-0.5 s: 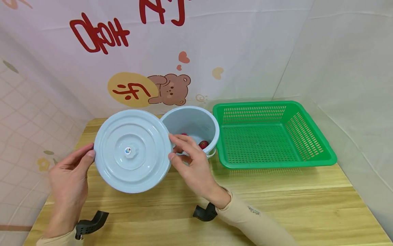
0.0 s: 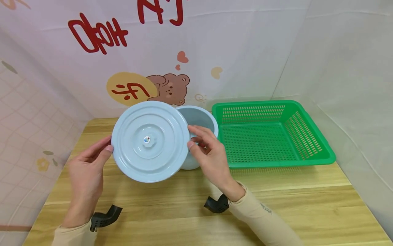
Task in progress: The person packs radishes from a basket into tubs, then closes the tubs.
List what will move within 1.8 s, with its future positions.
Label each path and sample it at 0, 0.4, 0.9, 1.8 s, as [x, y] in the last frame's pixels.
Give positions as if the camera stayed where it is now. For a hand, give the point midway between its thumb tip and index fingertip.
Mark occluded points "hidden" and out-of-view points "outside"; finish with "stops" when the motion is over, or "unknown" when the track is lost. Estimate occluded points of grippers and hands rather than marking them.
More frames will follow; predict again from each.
light blue round lid: [150, 141] [164, 134] [179, 130] [186, 127]
left hand: [108, 142] [123, 137] [141, 132] [155, 132]
right hand: [188, 136] [203, 129] [215, 123] [218, 121]

